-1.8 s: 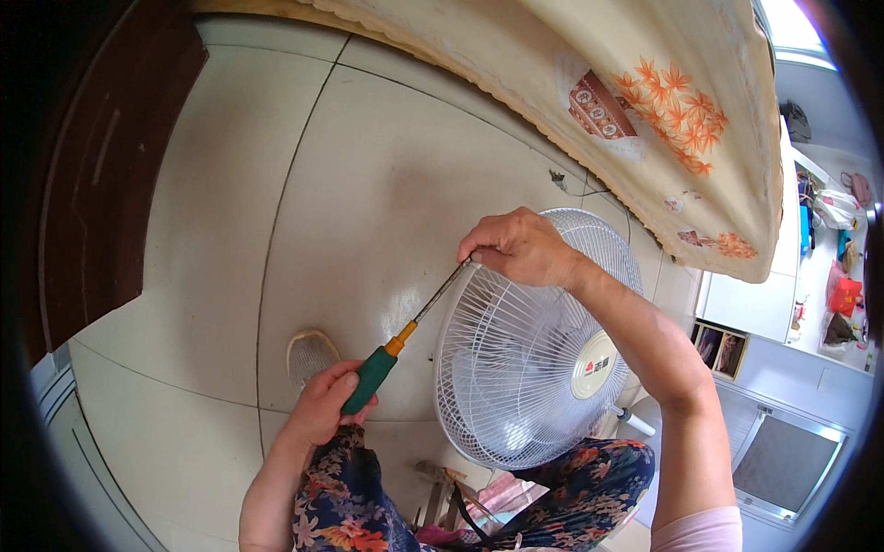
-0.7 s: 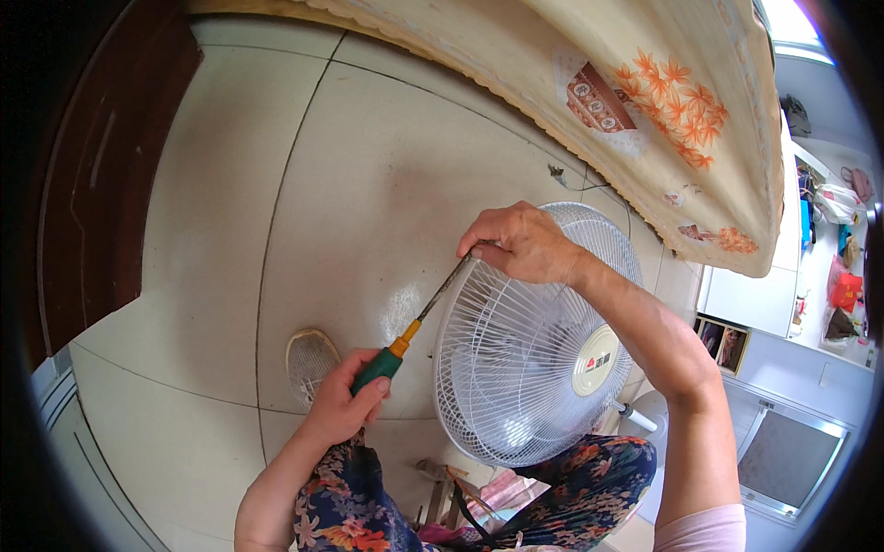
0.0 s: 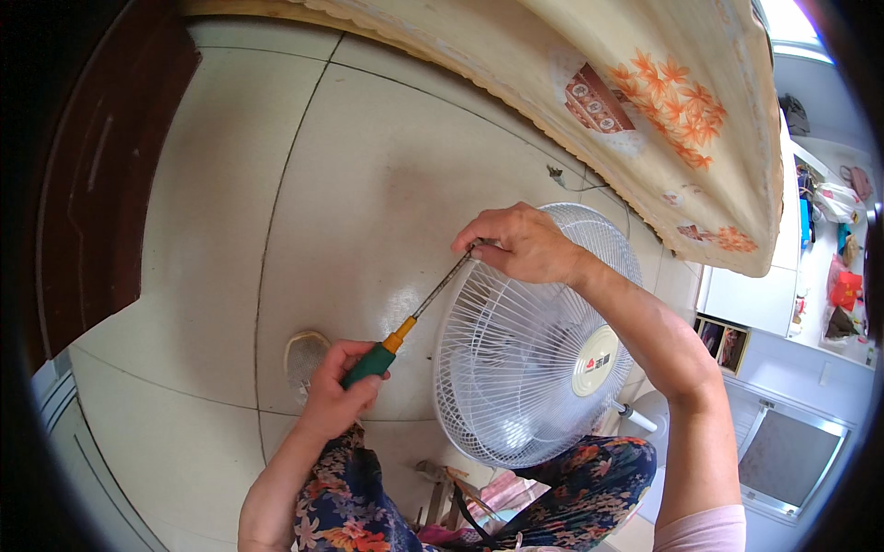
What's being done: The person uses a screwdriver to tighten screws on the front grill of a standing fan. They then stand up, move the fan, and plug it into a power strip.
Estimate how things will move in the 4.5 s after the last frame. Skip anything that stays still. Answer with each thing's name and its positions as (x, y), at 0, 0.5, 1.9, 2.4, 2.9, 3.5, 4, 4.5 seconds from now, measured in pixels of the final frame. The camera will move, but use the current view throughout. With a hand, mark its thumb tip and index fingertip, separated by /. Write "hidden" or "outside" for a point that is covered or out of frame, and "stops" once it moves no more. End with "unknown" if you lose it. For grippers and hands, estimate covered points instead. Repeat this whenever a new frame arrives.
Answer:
green and yellow screwdriver: (394, 341) (398, 343) (365, 345) (350, 321) (330, 304) (453, 356) (635, 502) (511, 508)
left hand: (376, 379)/(373, 353) (386, 375)/(382, 352) (377, 364)/(366, 342) (371, 333)/(366, 324) (347, 310)/(353, 304) (416, 318)/(422, 278) (366, 297)/(367, 302) (324, 313)/(316, 319)
right hand: (479, 253)/(466, 253) (482, 254)/(467, 255) (490, 264)/(461, 227) (492, 264)/(464, 229) (505, 260)/(486, 224) (499, 417)/(480, 340) (612, 529)/(617, 515) (498, 527)/(506, 523)

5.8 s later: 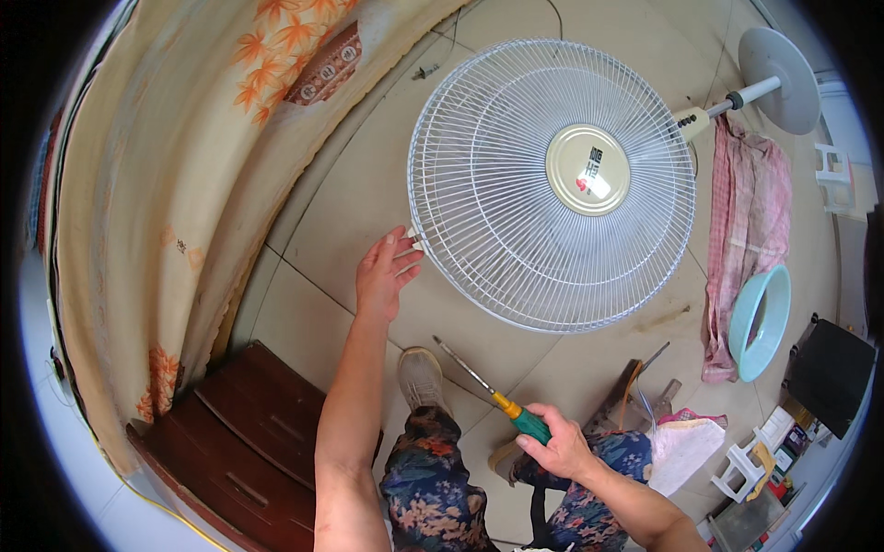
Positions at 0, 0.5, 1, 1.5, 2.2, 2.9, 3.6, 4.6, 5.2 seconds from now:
green and yellow screwdriver: (507, 406) (488, 380) (476, 341) (474, 332) (474, 328) (470, 330) (471, 329) (483, 324) (489, 329)
left hand: (393, 234)/(403, 230) (417, 224)/(425, 220) (418, 222)/(421, 225) (421, 222)/(422, 227) (424, 224)/(422, 227) (422, 226)/(422, 229) (421, 229)/(421, 225) (430, 235)/(428, 225) (433, 235)/(435, 232)
right hand: (522, 440)/(533, 408) (495, 413)/(506, 387) (480, 374)/(492, 350) (475, 366)/(488, 340) (475, 358)/(490, 333) (489, 353)/(487, 341) (488, 359)/(488, 347) (502, 353)/(489, 349) (512, 358)/(491, 354)

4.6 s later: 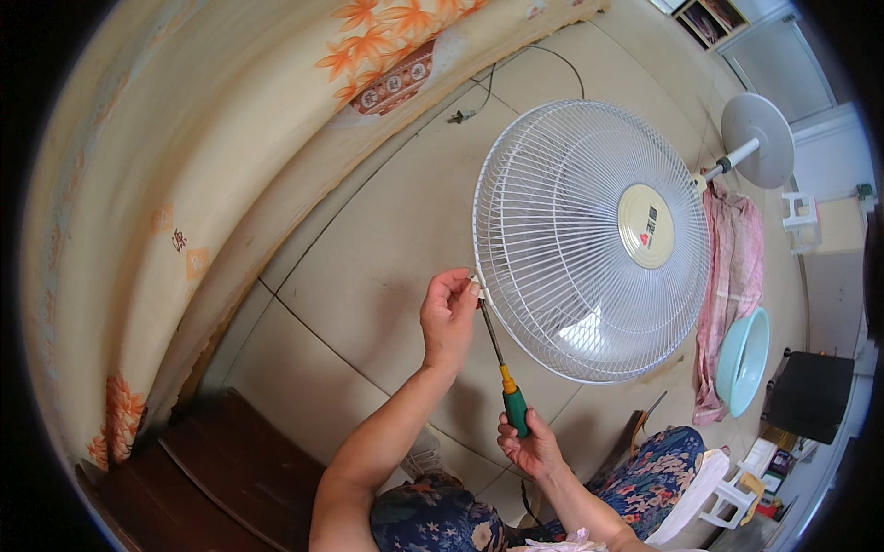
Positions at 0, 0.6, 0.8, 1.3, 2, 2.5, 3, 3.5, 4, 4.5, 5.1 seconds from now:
left hand: (472, 285)/(467, 274) (477, 284)/(476, 282) (471, 283)/(470, 281) (460, 278)/(459, 275) (449, 278)/(449, 277) (459, 283)/(459, 280) stops

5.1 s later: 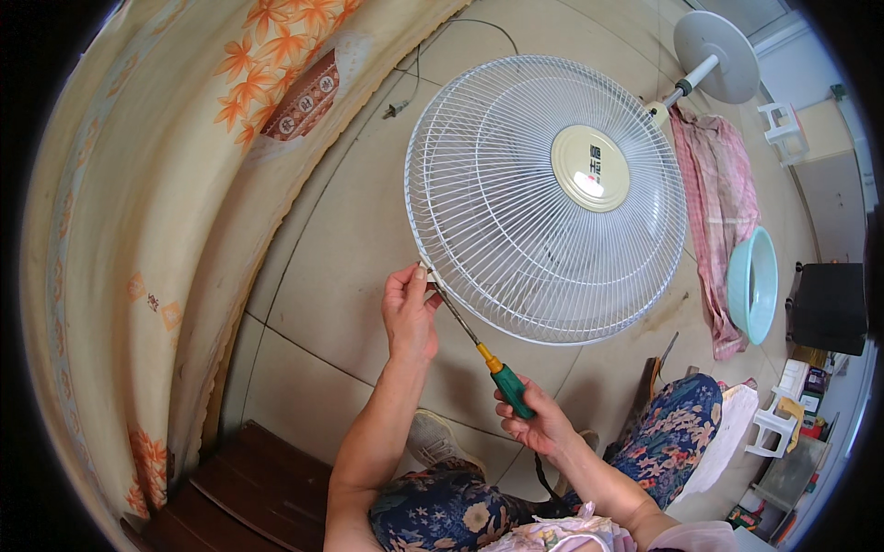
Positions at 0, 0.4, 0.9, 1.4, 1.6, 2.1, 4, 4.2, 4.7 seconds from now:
right hand: (530, 385)/(510, 382) (529, 384)/(512, 383) (533, 380)/(512, 382) (529, 382)/(511, 377) (530, 384)/(511, 378) (522, 388)/(507, 382) (524, 380)/(503, 386) (518, 380)/(492, 391) (489, 402)/(491, 385)

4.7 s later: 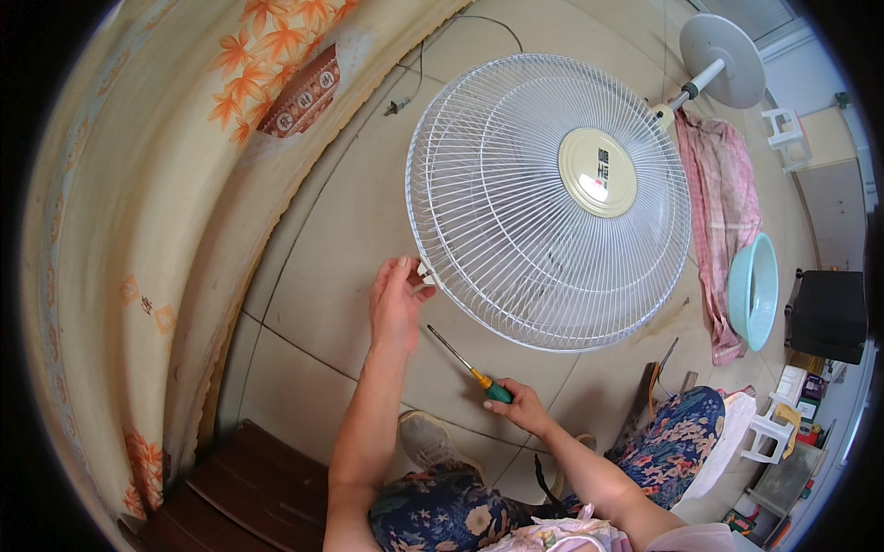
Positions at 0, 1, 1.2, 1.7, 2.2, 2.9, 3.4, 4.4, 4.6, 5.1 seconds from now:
green and yellow screwdriver: (482, 379) (467, 396) stops
white standing fan: (548, 203) (564, 209) (562, 207) (555, 196) (473, 169) (552, 198) (554, 196) (541, 200) (546, 197) (556, 206)
left hand: (405, 259)/(412, 259) (406, 245)/(406, 233) (407, 242)/(406, 231) (396, 236)/(391, 223) (370, 233)/(364, 228) (345, 164)/(341, 170) (395, 118)/(410, 134) (432, 89)/(438, 100) (414, 113)/(421, 125) (378, 194)/(384, 196)
right hand: (486, 405)/(490, 388) (578, 342)/(574, 341) (576, 336)/(573, 334) (599, 313)/(594, 309) (621, 299)/(611, 295) (663, 215)/(650, 213) (661, 162)/(652, 168) (666, 142)/(659, 146) (666, 144)/(659, 148) (687, 179)/(673, 179)

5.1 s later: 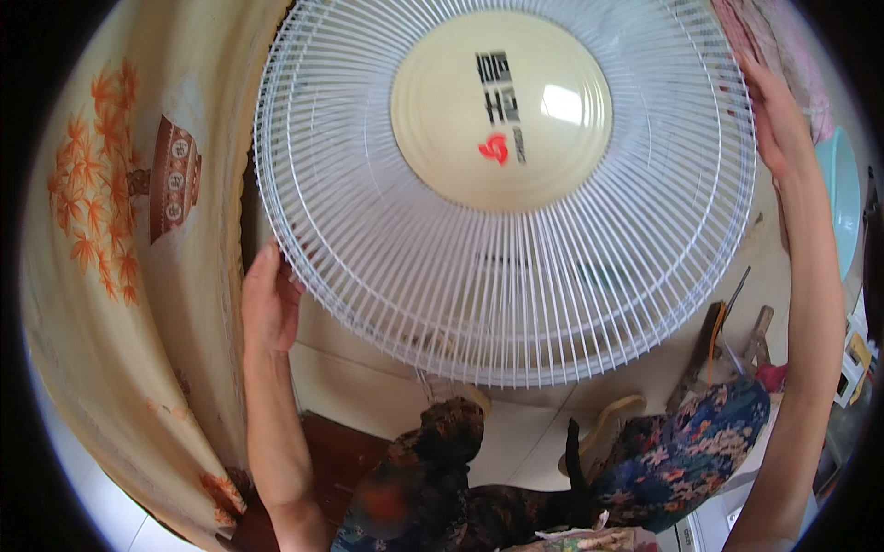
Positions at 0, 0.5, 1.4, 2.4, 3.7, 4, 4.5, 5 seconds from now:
green and yellow screwdriver: (580, 272) (580, 272) (580, 272) (561, 365) (522, 328) (523, 323) (517, 327) (518, 333)
white standing fan: (504, 159) (522, 170) (510, 164) (471, 189) (463, 193) stops
left hand: (269, 238)/(291, 220) (317, 295)/(324, 277) (366, 326)/(372, 305) (347, 319)/(350, 297) (356, 310)/(359, 298) (357, 310)/(359, 298) (356, 315)/(353, 298) (351, 309)/(357, 302)
right hand: (744, 58)/(720, 56) (662, 334)/(659, 299) (667, 328)/(655, 310) (550, 432)/(559, 402) (496, 414)/(501, 388) (508, 410)/(506, 387) (498, 416)/(507, 385) (511, 407)/(503, 388)

